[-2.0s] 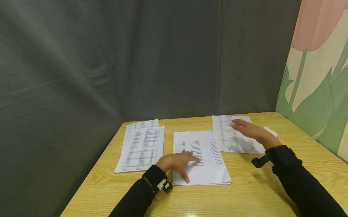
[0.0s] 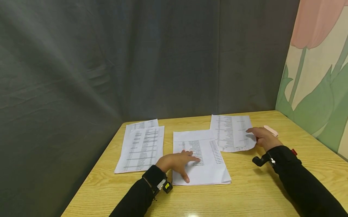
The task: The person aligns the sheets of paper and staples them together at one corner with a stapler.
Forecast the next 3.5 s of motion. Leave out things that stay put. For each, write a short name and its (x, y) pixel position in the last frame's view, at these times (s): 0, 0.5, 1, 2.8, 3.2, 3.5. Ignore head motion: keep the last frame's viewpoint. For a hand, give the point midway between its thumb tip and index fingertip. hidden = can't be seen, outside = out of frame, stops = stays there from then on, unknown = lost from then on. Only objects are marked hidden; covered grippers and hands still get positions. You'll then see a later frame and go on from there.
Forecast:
printed paper sheet: (232, 132) (230, 132) (227, 130) (241, 113) (237, 113) hidden

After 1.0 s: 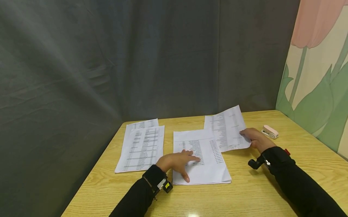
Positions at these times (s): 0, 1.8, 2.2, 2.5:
printed paper sheet: (227, 130) (241, 113) (237, 113) hidden
right hand: (244, 132) (261, 116) (258, 116) unknown

